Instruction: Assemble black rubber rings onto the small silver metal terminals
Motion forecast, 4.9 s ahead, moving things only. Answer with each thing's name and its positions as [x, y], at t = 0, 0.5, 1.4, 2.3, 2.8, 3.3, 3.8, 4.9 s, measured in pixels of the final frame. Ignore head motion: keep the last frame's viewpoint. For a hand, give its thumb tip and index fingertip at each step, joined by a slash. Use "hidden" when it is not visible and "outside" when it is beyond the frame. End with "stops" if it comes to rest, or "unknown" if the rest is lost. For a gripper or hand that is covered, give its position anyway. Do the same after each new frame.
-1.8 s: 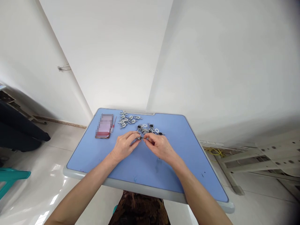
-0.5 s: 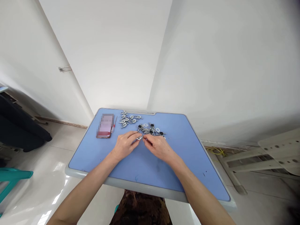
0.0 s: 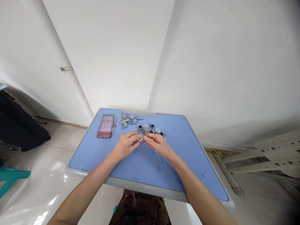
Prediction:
small clear-handled screwdriver: [156, 153] [157, 153] [155, 152] [154, 153] [155, 153] [154, 153] [153, 154] [154, 137]
right hand: [144, 137]/[145, 143] [143, 138]/[146, 143] [143, 138]/[145, 142] [143, 136]/[145, 141] [144, 136]/[146, 141] [144, 136]/[145, 141] [144, 136]/[144, 142] [158, 133]/[159, 128]

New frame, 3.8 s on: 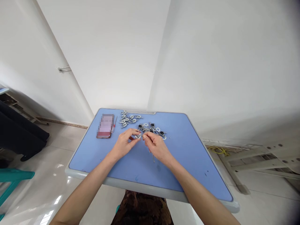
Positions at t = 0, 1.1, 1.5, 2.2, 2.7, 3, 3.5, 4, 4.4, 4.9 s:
small clear-handled screwdriver: [152, 154] [152, 137] [148, 140] [147, 139] [146, 142] [146, 141] [149, 141] [149, 148] [145, 145] [144, 150]
left hand: [139, 139]/[140, 135] [139, 140]/[140, 136] [140, 141]/[141, 138] [140, 142]/[142, 139] [140, 143]/[142, 142] [141, 143]/[143, 140] [140, 143]/[143, 140] [138, 141]/[142, 137] stops
right hand: [143, 136]/[144, 141] [156, 132]/[158, 127] [150, 138]/[144, 130] [149, 139]/[142, 133] [144, 141]/[140, 137] [149, 140]/[141, 134] [147, 141]/[147, 141] [144, 145]/[149, 148] [146, 148]/[141, 147] [142, 152]/[141, 150]

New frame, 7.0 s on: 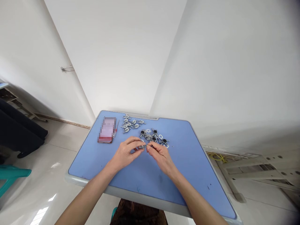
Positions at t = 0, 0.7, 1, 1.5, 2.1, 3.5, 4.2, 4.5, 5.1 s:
left hand: [142, 149]/[146, 145] [141, 148]/[145, 142] [141, 148]/[143, 144] [141, 147]/[143, 144] [141, 149]/[145, 144] [143, 147]/[142, 144] stops
right hand: [147, 146]/[149, 153] [145, 145]/[149, 153] [144, 146]/[148, 154] [144, 146]/[146, 154] [144, 144]/[147, 153] [142, 144]/[146, 154] [141, 145]/[141, 154] stops

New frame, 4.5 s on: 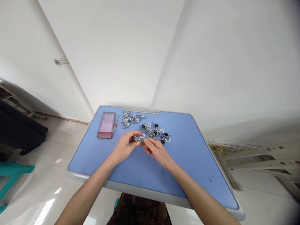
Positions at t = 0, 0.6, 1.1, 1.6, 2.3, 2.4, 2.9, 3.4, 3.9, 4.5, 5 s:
small clear-handled screwdriver: hidden hidden [153, 162] [154, 162] [159, 148] [165, 145] hidden hidden hidden hidden hidden
right hand: [144, 138]/[143, 148] [143, 139]/[144, 148] [143, 139]/[146, 147] [143, 139]/[146, 147] [156, 140]/[152, 136] [162, 138]/[159, 133] [144, 146]/[144, 140] [144, 145]/[140, 141] [145, 145]/[139, 141] [147, 145]/[142, 140] [148, 145]/[145, 136]

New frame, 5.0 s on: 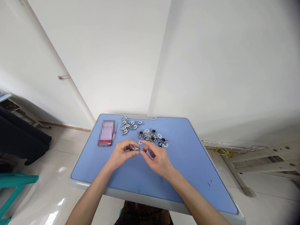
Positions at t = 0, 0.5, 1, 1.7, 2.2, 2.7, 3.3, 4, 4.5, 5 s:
small clear-handled screwdriver: hidden [157, 146] [153, 148] [150, 151] [148, 156] [149, 156] hidden hidden hidden hidden
right hand: [144, 151]/[141, 143] [157, 145]/[156, 144] [158, 148]/[154, 146] [151, 152]/[147, 149] [145, 156]/[143, 153] [142, 155]/[148, 155] [144, 151]/[145, 156] [141, 148]/[146, 155] [141, 147]/[146, 153] [145, 144]/[145, 150]

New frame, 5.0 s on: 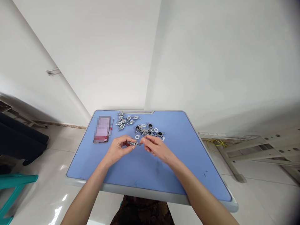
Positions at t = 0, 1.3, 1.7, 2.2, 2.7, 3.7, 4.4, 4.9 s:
small clear-handled screwdriver: hidden [145, 146] [144, 147] [144, 149] [143, 149] [143, 147] [140, 150] [147, 143]
right hand: [141, 138]/[142, 145] [141, 143]/[138, 145] [142, 143]/[137, 144] [144, 146]/[139, 147] [144, 147]/[137, 147] [139, 145]/[139, 149] [140, 150]/[142, 155] [146, 143]/[141, 145]

